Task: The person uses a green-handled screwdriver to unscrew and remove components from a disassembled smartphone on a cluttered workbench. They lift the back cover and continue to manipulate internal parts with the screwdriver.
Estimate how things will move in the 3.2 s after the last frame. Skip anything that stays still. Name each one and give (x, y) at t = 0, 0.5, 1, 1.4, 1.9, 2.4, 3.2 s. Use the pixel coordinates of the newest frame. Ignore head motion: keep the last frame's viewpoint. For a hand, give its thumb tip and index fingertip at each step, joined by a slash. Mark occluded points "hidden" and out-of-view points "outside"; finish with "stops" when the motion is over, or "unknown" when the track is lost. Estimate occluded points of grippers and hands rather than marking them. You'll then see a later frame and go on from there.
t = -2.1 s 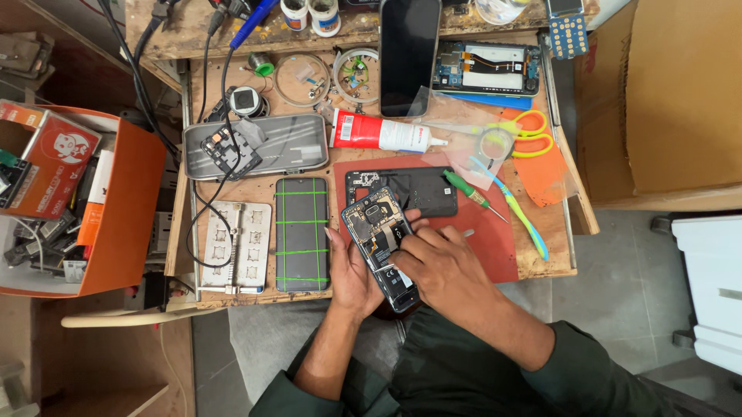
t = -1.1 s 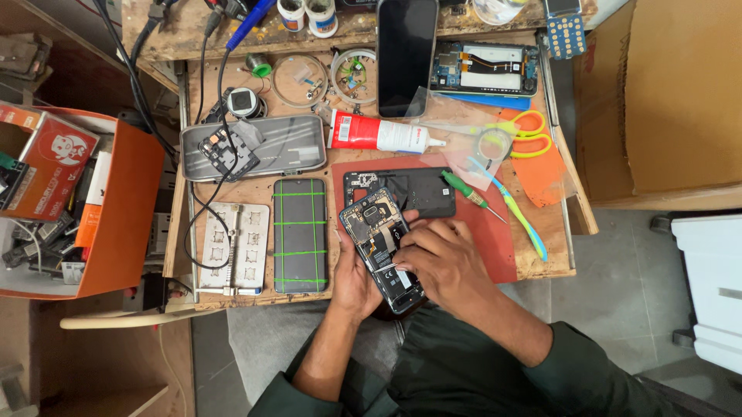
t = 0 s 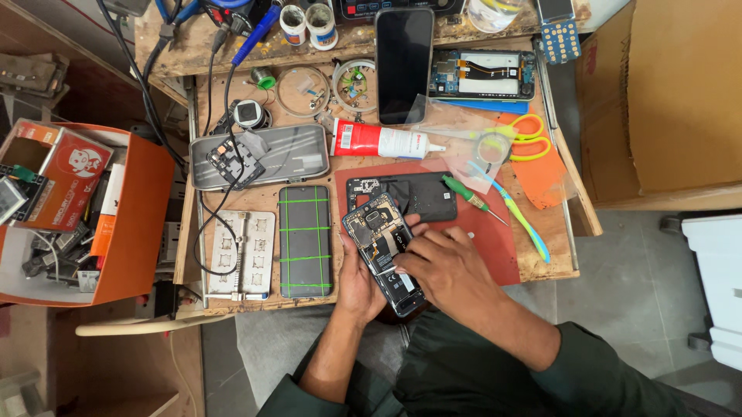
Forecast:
right hand: (409, 271)/(398, 261) (419, 274)/(405, 264) (416, 273)/(404, 264) (413, 277)/(405, 267) (407, 283)/(403, 270) (403, 283)/(402, 269) (421, 279)/(414, 273)

